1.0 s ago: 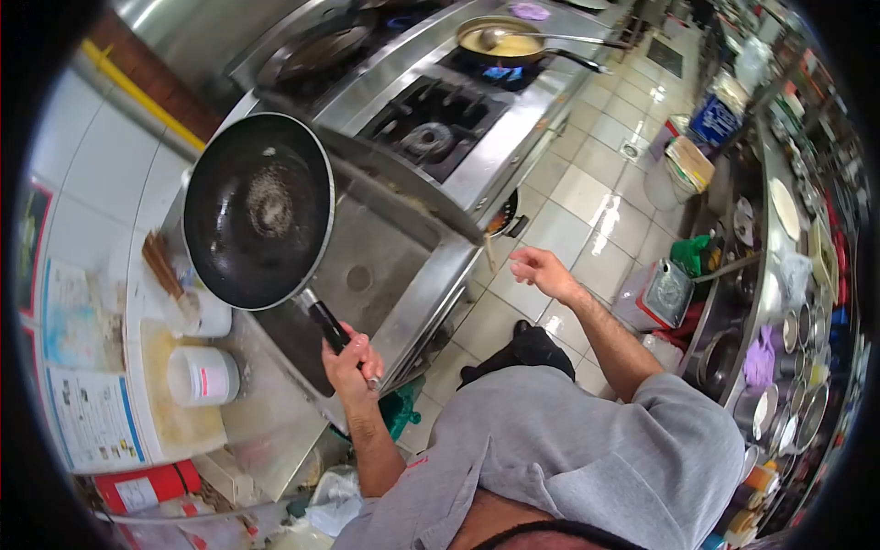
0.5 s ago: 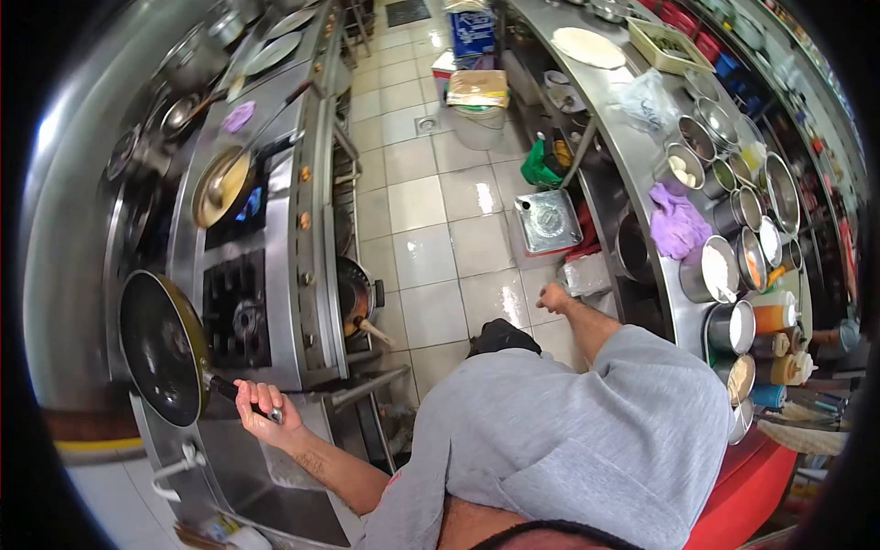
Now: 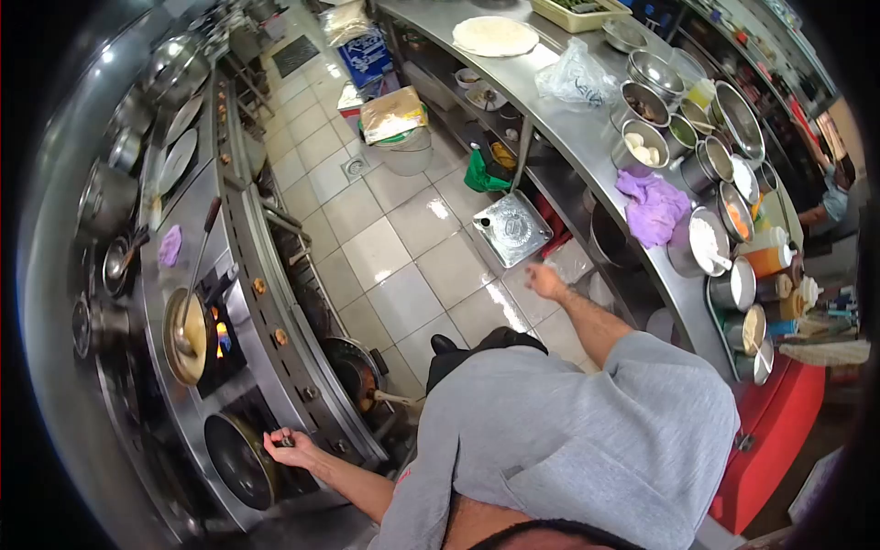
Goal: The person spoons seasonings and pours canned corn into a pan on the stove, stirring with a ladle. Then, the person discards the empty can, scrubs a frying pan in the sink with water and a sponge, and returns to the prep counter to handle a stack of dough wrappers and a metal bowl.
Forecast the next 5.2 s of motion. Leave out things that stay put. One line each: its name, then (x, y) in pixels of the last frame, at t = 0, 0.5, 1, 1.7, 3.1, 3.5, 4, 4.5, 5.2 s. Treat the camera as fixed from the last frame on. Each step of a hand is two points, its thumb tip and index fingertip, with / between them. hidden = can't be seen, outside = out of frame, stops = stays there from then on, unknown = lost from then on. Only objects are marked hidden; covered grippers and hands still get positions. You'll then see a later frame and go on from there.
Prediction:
black frying pan: (241, 461) (223, 420) hidden hidden hidden hidden hidden hidden hidden
large purple cloth: (653, 206) (653, 194) (534, 139) (530, 45) (532, 25) stops
stack of round dough wrappers: (495, 36) (495, 36) (495, 36) (495, 36) (491, 22) stops
left hand: (261, 434)/(271, 436) (321, 320)/(332, 315) (510, 108)/(516, 107) (410, 55)/(409, 55) (472, 18)/(470, 17) (471, 16)/(471, 15) (473, 14)/(470, 11) (460, 20)/(467, 16) (469, 21)/(470, 12)
right hand: (531, 275)/(531, 261) (636, 194)/(655, 190) (548, 133)/(549, 128) (524, 55)/(539, 46) (501, 31)/(515, 41) (538, 12)/(551, 13) (523, 37)/(537, 44) (516, 38)/(527, 40) (517, 38)/(528, 42)

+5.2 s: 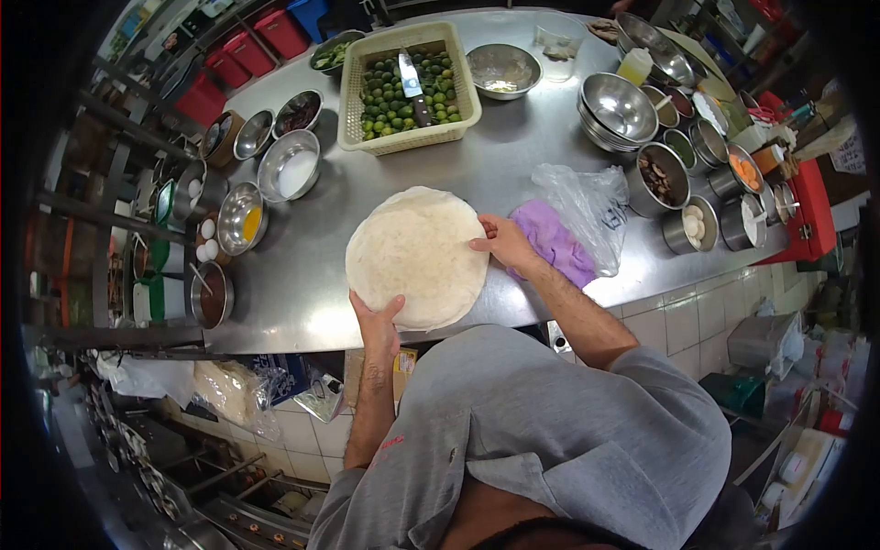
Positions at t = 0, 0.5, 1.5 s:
stack of round dough wrappers: (417, 258) (358, 272) (317, 282)
cream plastic basket of limes: (408, 89) (408, 89) (396, 141)
empty steel bowl: (619, 107) (619, 107) (575, 116)
left hand: (404, 297)/(363, 273) (325, 292)/(299, 259) (409, 215)/(398, 199)
right hand: (471, 242)/(471, 223) (449, 261)/(446, 233) (584, 114)/(585, 114)

